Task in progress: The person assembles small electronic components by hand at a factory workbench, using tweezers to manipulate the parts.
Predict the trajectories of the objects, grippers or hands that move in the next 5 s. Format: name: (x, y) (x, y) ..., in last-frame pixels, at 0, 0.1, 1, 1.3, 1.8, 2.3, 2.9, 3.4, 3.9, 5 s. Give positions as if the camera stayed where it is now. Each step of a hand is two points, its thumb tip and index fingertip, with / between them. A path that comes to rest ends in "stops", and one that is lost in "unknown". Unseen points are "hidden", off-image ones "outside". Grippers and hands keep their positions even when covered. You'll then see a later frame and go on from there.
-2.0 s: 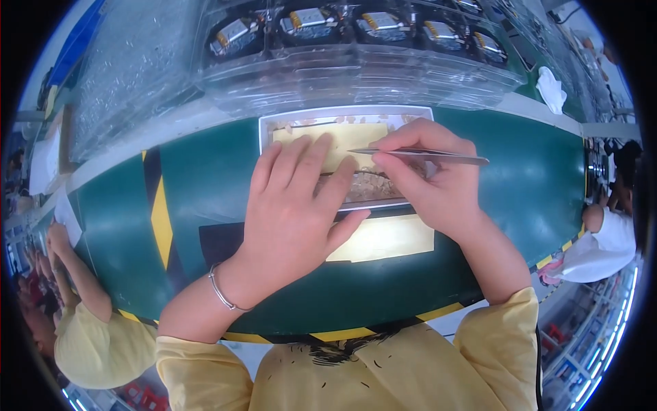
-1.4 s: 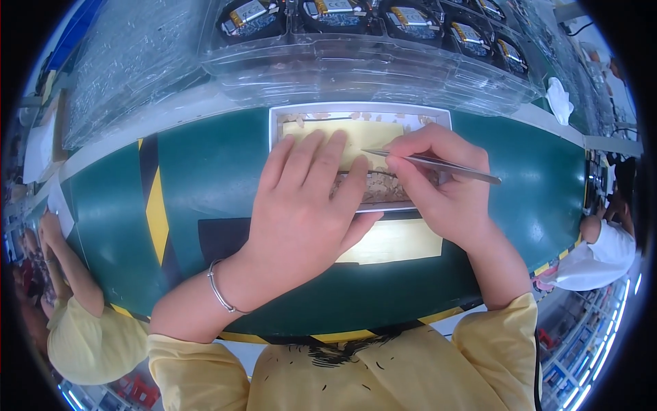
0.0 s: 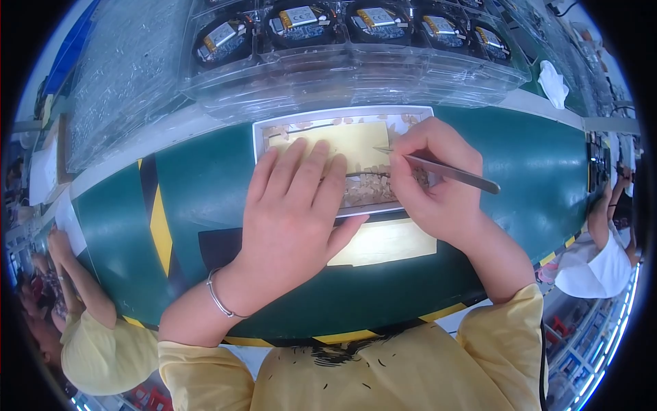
metal tweezers: (437, 169) (435, 168) (424, 180) (429, 182) (433, 183) (438, 172) (429, 181) (427, 190) (428, 193) (443, 193)
left hand: (349, 213)/(340, 163) (350, 214)/(343, 165) (349, 215)/(347, 170) (347, 215)/(347, 170) (345, 215)/(346, 170) (345, 212)/(351, 165) (347, 211)/(357, 159) (346, 211)/(355, 161) (345, 210)/(353, 160) (344, 210)/(348, 167)
right hand: (398, 158)/(403, 158) (394, 161)/(399, 159) (391, 174)/(393, 170) (395, 174)/(399, 171) (395, 171)/(402, 171) (399, 161)/(404, 160) (394, 166)/(401, 167) (395, 171)/(403, 170) stops

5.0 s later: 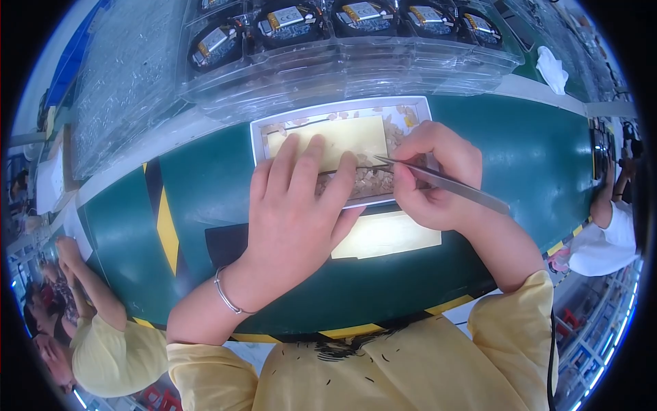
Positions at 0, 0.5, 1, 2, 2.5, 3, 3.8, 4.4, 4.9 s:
metal tweezers: (442, 182) (415, 189) (421, 189) (426, 181) hidden hidden hidden (425, 158) (422, 166)
left hand: (346, 204)/(348, 161) (348, 204)/(348, 161) (347, 205)/(349, 161) (343, 208)/(350, 162) (318, 199)/(321, 154) (331, 210)/(330, 164) (323, 202)/(325, 156) (344, 197)/(349, 159) (344, 201)/(351, 163)
right hand: (395, 166)/(401, 158) (388, 174)/(392, 169) (391, 171)/(394, 171) (390, 171)/(392, 164) (355, 172)/(370, 167) (345, 176)/(356, 164) (357, 172)/(354, 159) (385, 167)/(385, 152) (384, 168)/(386, 157)

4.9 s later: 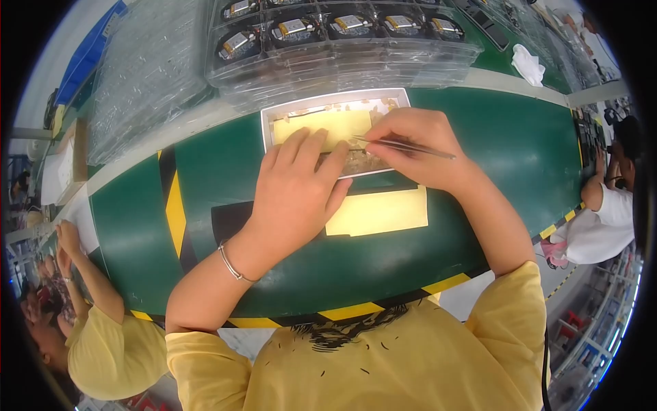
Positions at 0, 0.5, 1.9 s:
metal tweezers: (406, 146) (407, 152) (402, 159)

